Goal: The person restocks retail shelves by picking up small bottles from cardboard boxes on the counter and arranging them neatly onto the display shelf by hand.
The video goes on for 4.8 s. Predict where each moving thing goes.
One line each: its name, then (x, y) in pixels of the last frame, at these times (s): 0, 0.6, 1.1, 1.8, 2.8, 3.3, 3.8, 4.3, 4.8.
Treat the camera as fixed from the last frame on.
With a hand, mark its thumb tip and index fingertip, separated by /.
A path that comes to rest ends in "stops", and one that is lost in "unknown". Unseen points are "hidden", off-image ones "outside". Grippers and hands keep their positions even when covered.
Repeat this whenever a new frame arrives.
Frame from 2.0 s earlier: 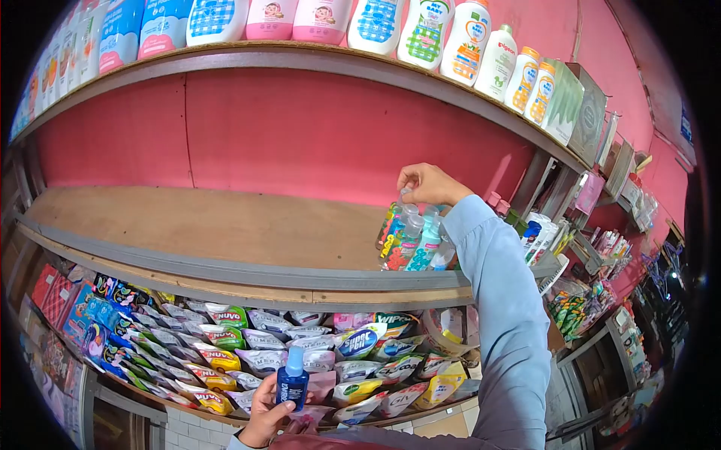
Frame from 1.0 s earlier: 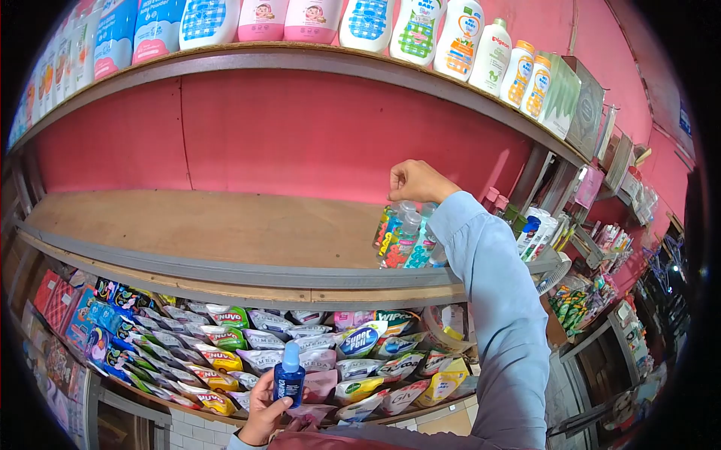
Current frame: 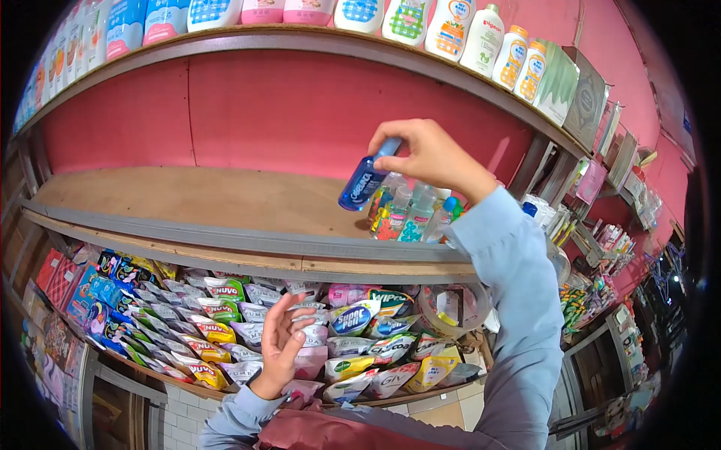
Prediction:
small dark blue spray bottle: (365, 180) (363, 216) stops
left hand: (303, 334)/(286, 293) (280, 351)/(272, 327) (281, 347)/(274, 326) unknown
right hand: (379, 166)/(377, 153) (368, 209)/(366, 199) (371, 207)/(370, 196) (372, 206)/(370, 195) (459, 289)/(466, 267) outside unknown

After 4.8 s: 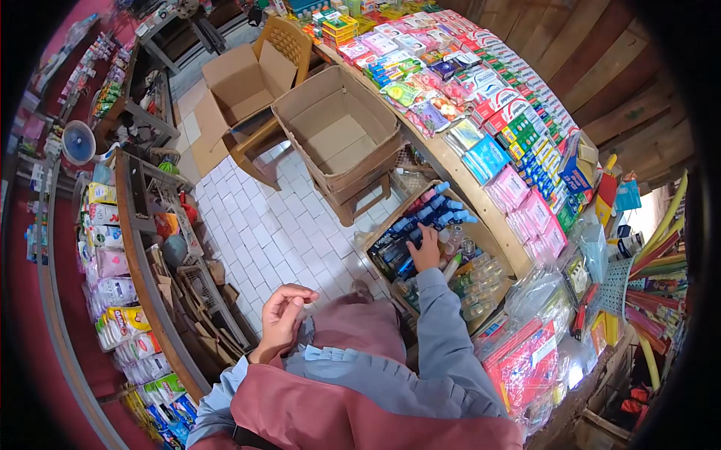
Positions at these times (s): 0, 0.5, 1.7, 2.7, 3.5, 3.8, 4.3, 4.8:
small dark blue spray bottle: hidden (397, 247) (280, 292) (97, 290) (66, 266) (68, 272) stops
small dark blue spray bottle: hidden hidden (388, 246) (88, 261) (20, 255) (32, 269) stops
left hand: (301, 300)/(306, 295) (317, 293)/(323, 288) (267, 295)/(290, 272) (95, 284)/(90, 280) (57, 265)/(63, 262) (58, 271)/(65, 269) stops
right hand: (411, 241)/(420, 225) (407, 235)/(421, 225) (392, 234)/(402, 225) (69, 250)/(68, 243) unknown

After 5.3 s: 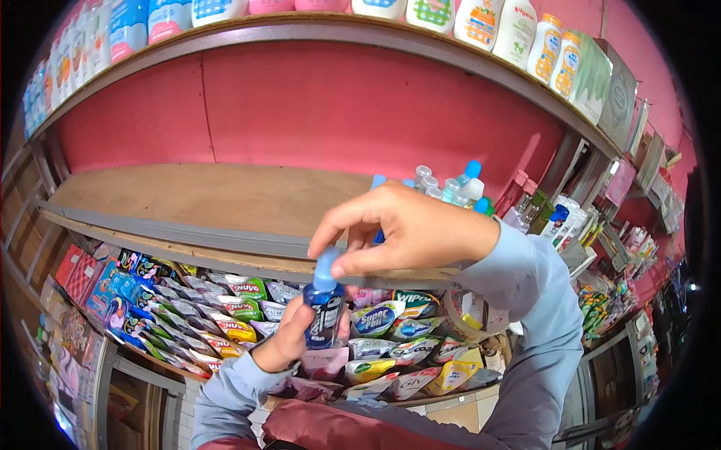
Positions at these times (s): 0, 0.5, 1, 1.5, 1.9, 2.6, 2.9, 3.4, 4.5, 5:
small dark blue spray bottle: (323, 307) (409, 116) (398, 184) (396, 193) (397, 192) (395, 192) (395, 192) hidden hidden hidden
left hand: (299, 307)/(350, 288) (341, 160)/(343, 132) (356, 149)/(357, 149) unknown
right hand: (339, 266)/(326, 248) (440, 90)/(432, 78) (407, 166)/(403, 157) (408, 176)/(403, 165) (408, 177)/(401, 164) (443, 177)/(437, 163) (456, 372)/(449, 350) outside unknown

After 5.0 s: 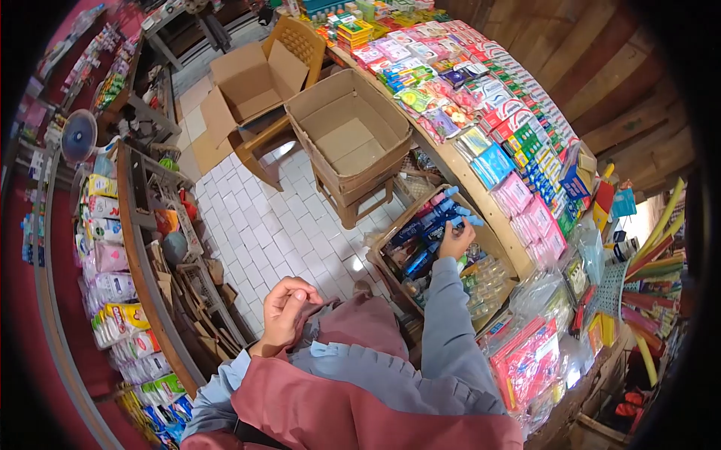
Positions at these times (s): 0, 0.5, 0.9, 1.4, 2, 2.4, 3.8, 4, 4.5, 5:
small dark blue spray bottle: (434, 233) (437, 235) (336, 289) (307, 298) (232, 280) (130, 270) (69, 271) (68, 271) (60, 269) (52, 267)
small pink spray bottle: (429, 205) (429, 205) (429, 205) (418, 215) (314, 211) (112, 246) (29, 269) stops
left hand: (301, 292)/(310, 290) (339, 293)/(338, 271) (350, 303)/(347, 282) (322, 308)/(315, 283) (225, 282)/(241, 267) (120, 279)/(131, 260) (63, 265)/(66, 271) (62, 264)/(65, 270) unknown
right hand: (449, 223)/(464, 217) (457, 232)/(470, 226) (389, 241)/(389, 226) (429, 205)/(442, 198) (336, 173)/(341, 151) (110, 221)/(104, 206) (22, 269)/(21, 271) stops

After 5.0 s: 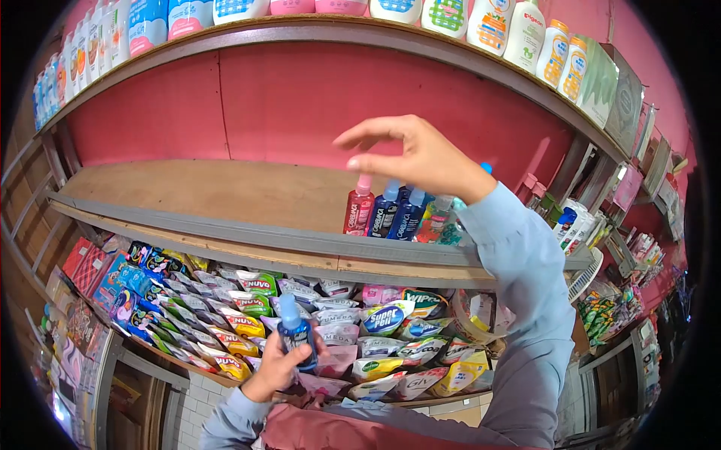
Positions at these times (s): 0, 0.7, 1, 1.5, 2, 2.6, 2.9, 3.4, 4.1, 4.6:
small dark blue spray bottle: (297, 336) (404, 122) (396, 168) (389, 182) (385, 187) (384, 185) (384, 185) hidden hidden hidden
left hand: (308, 348)/(312, 327) (341, 163)/(334, 136) (352, 166)/(345, 140) (349, 165)/(342, 143) (349, 166)/(344, 144) (342, 178)/(335, 137) (336, 359)/(345, 352) (242, 432)/(245, 437) unknown
right hand: (353, 168)/(343, 143) (426, 92)/(419, 84) (404, 139)/(400, 129) (395, 166)/(392, 153) (394, 173)/(389, 161) (418, 150)/(409, 135) (483, 313)/(481, 302) outside unknown

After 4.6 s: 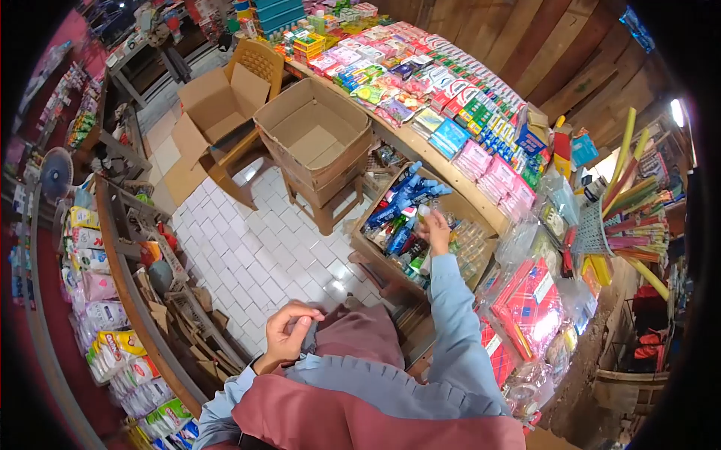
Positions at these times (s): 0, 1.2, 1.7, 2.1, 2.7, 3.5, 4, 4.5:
tall blue spray bottle: (392, 208) (383, 221) (319, 276) (314, 273) (284, 261) (85, 288) (54, 312) (36, 300)
tall blue spray bottle: (400, 237) (400, 237) (400, 237) (397, 241) (360, 197) (49, 266) hidden hidden
left hand: (308, 317)/(314, 314) (347, 276)/(332, 239) (337, 298)/(327, 273) (334, 295)/(325, 270) (308, 270)/(299, 253) (87, 280)/(80, 277) (46, 304)/(50, 303) (27, 288)/(33, 294)
right hand: (426, 215)/(431, 210) (402, 197)/(405, 187) (404, 220)/(414, 210) (398, 231)/(406, 219) (368, 195)/(371, 167) (59, 237)/(54, 233) unknown

